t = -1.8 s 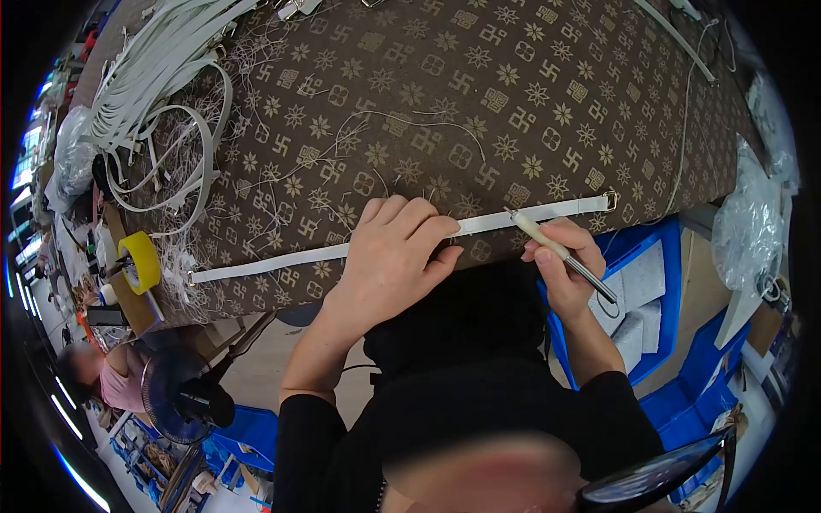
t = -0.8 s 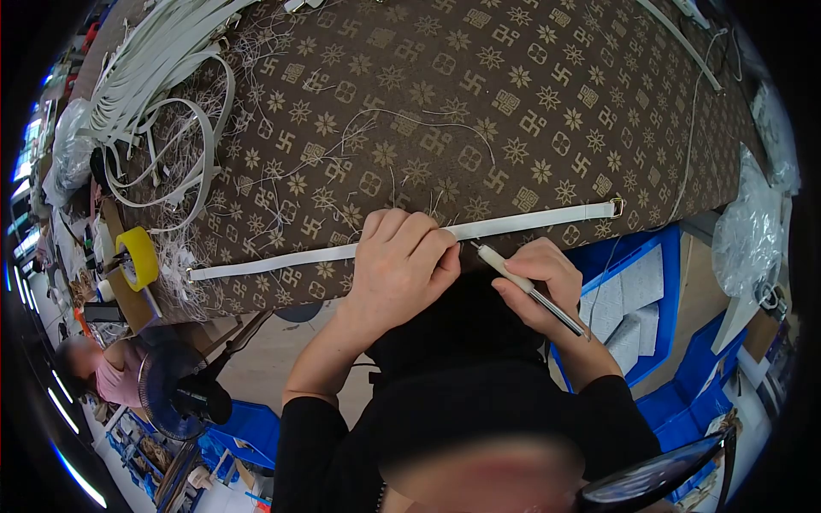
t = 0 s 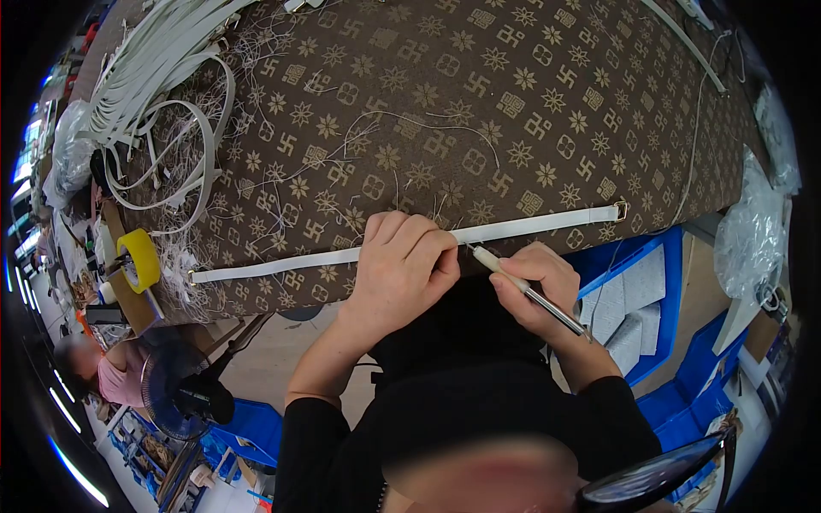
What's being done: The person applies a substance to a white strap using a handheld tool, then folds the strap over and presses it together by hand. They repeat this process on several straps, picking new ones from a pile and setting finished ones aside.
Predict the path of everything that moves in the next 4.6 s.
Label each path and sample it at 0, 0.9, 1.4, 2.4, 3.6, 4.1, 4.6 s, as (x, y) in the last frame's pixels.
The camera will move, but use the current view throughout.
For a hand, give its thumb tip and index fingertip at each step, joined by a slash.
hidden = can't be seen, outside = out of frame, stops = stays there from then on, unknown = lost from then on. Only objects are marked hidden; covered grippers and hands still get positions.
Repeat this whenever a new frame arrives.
metal pen tool with cream grip: (527, 290) (524, 290) (522, 289) (568, 270) (530, 284) (529, 284) (541, 281)
right hand: (487, 280)/(501, 265) (485, 279)/(497, 264) (486, 277)/(498, 263) (551, 264)/(551, 250) (493, 273)/(505, 258) (491, 273)/(504, 257) unknown

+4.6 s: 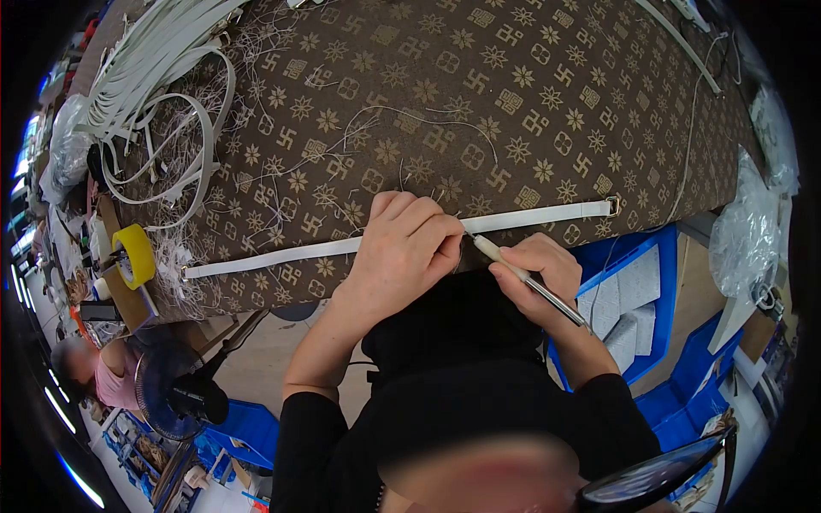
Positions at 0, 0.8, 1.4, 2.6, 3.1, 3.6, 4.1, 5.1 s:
metal pen tool with cream grip: (540, 275) (558, 270) (546, 274) (549, 273) (538, 276) (542, 275) (546, 274) (535, 275)
left hand: (448, 235)/(454, 232) (466, 240)/(461, 225) (451, 231)/(453, 234) stops

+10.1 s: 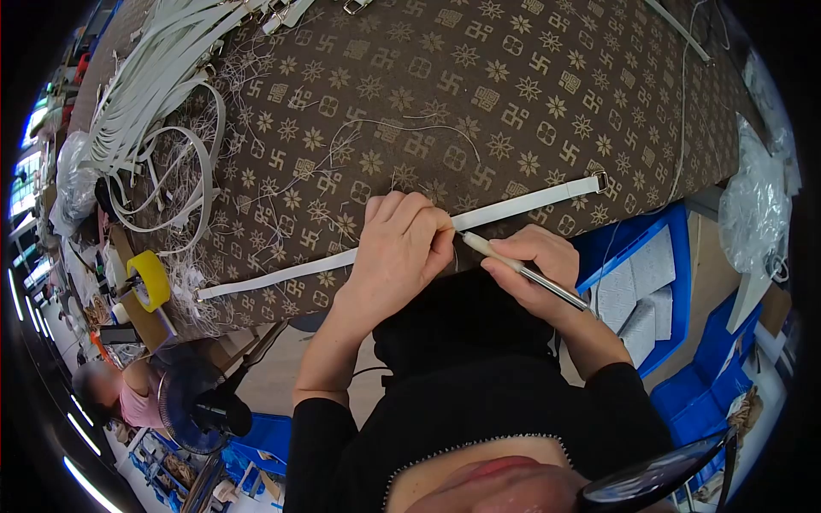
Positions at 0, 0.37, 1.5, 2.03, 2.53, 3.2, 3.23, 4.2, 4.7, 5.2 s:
white strap with metal rings: hidden (407, 239) (394, 241) (386, 242) (381, 244) stops
metal pen tool with cream grip: (522, 269) (530, 267) (531, 264) (534, 256) (532, 253) (530, 255) (530, 255) (532, 254) (531, 254) (544, 224)
right hand: (481, 265)/(492, 246) (487, 262)/(499, 243) (490, 261)/(500, 243) (495, 249)/(501, 235) (494, 241)/(498, 234) (490, 246)/(496, 235) (490, 246)/(496, 234) (491, 245)/(499, 235) (493, 246)/(499, 235) (521, 209)/(517, 197)

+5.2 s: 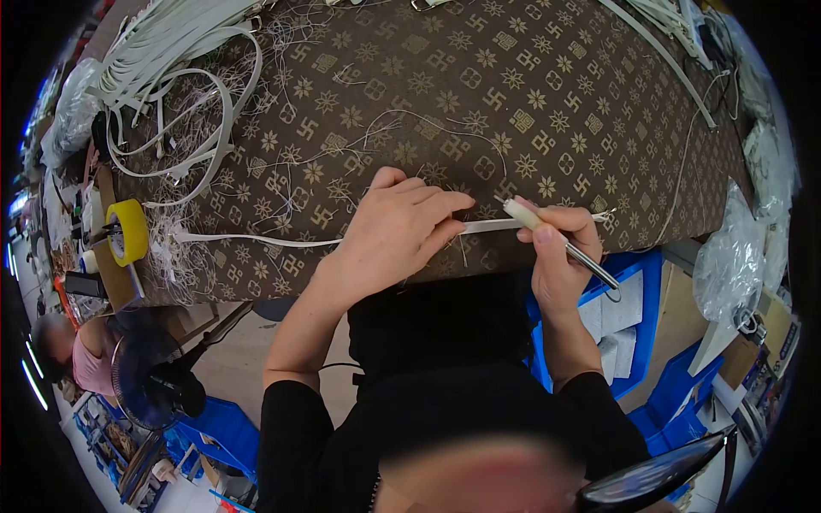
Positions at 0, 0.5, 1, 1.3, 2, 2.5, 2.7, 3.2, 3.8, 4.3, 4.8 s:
metal pen tool with cream grip: (561, 241) (551, 230) (550, 234) (533, 270) (517, 272) (516, 271) (516, 271) (515, 271) (515, 272) (515, 272) (547, 253)
left hand: (456, 229)/(462, 215) (459, 265)/(443, 226) (442, 232)/(442, 223) (439, 232)/(441, 224) (438, 228)/(438, 217) (439, 226)/(436, 218) (440, 227)/(436, 219) (442, 227)/(437, 220) (443, 227)/(437, 219) (443, 227)/(437, 220) (411, 230)/(403, 212)
right hand: (542, 224)/(540, 214) (527, 211)/(528, 200) (520, 225)/(527, 209) (500, 260)/(511, 243) (479, 256)/(493, 243) (480, 255)/(490, 243) (477, 254)/(490, 242) (474, 257)/(491, 242) (474, 257)/(490, 242) (478, 256)/(490, 243) (518, 245)/(525, 229)

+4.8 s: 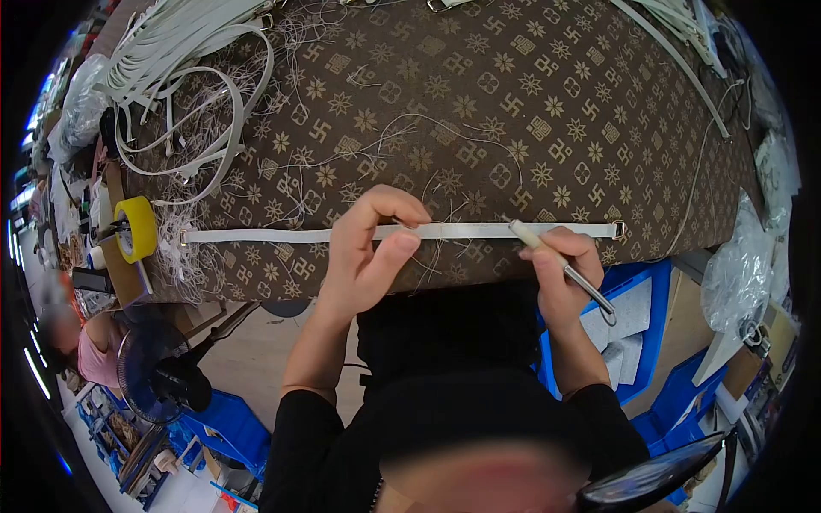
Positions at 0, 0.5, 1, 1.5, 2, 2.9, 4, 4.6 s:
white strap with metal rings: (408, 232) (398, 231) (394, 223) (388, 210) (404, 224) (423, 232) stops
metal pen tool with cream grip: (561, 264) (564, 249) (564, 249) (595, 240) (573, 225) (549, 237) (507, 281) (506, 281)
left hand: (425, 239)/(418, 220) (438, 225)/(431, 212) (373, 221)/(366, 188) (372, 208)/(364, 206) (393, 233)/(394, 225) (438, 240)/(446, 230) (423, 239)/(422, 231) (425, 243)/(423, 231)
right hand: (531, 255)/(539, 240) (535, 234)/(543, 217) (535, 233)/(543, 218) (573, 218)/(579, 201) (543, 203)/(553, 183) (517, 222)/(524, 206) (471, 265)/(479, 254) (470, 265)/(477, 253)

